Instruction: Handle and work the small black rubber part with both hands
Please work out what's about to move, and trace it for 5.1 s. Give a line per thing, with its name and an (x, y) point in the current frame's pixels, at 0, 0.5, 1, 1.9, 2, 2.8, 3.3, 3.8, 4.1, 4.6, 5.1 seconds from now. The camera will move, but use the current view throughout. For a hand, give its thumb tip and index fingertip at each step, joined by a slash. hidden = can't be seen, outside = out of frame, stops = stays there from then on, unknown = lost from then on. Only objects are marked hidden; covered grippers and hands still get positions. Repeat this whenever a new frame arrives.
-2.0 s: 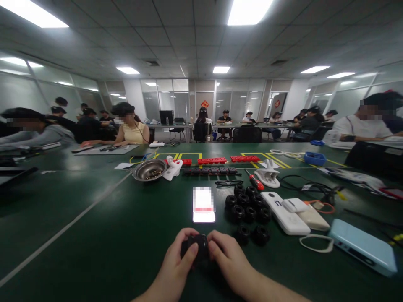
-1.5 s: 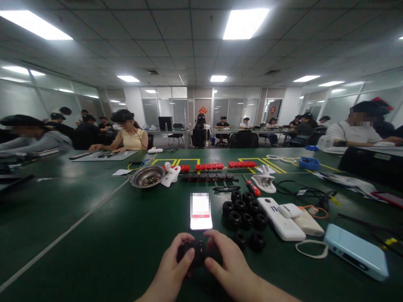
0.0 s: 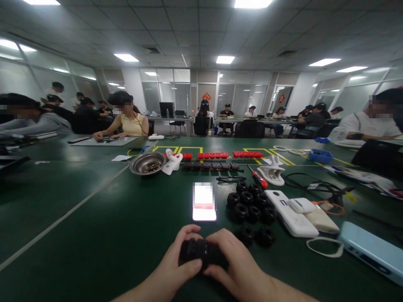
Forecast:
left hand: (200, 259)/(197, 230) (201, 261)/(197, 232) (201, 260)/(197, 233) (198, 242)/(196, 228) (200, 245)/(197, 229) (201, 261)/(195, 227) (201, 252)/(195, 230) (202, 248)/(199, 236) (202, 255)/(195, 228) (204, 263)/(197, 230) (200, 250)/(197, 231)
right hand: (205, 270)/(206, 249) (202, 275)/(204, 251) (203, 274)/(203, 244) (210, 264)/(202, 238) (209, 269)/(202, 238) (203, 275)/(201, 248) (204, 276)/(200, 237) (207, 272)/(201, 240) (206, 267)/(202, 243) (202, 274)/(201, 246) (204, 278)/(202, 238)

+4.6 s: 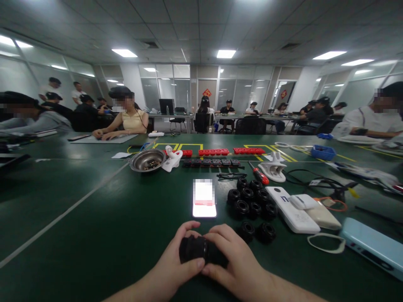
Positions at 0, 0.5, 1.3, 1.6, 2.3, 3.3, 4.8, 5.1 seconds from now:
left hand: (204, 259)/(198, 226) (200, 246)/(197, 228) (202, 257)/(198, 230) (201, 246)/(200, 235) (200, 247)/(198, 230) (203, 244)/(200, 232) (200, 243)/(197, 225) (198, 243)/(196, 228)
right hand: (202, 271)/(201, 243) (204, 274)/(202, 234) (203, 271)/(203, 240) (204, 270)/(198, 238) (205, 274)/(200, 234) (212, 261)/(199, 235) (207, 266)/(201, 236) (206, 275)/(202, 234)

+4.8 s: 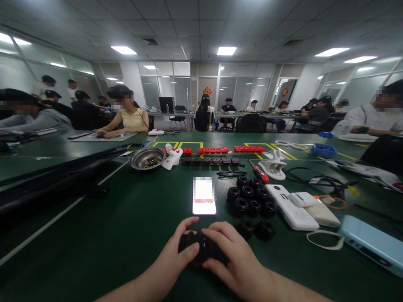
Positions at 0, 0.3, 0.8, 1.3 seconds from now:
right hand: (205, 262)/(200, 233) (205, 270)/(201, 231) (206, 266)/(198, 234) (204, 265)/(198, 236)

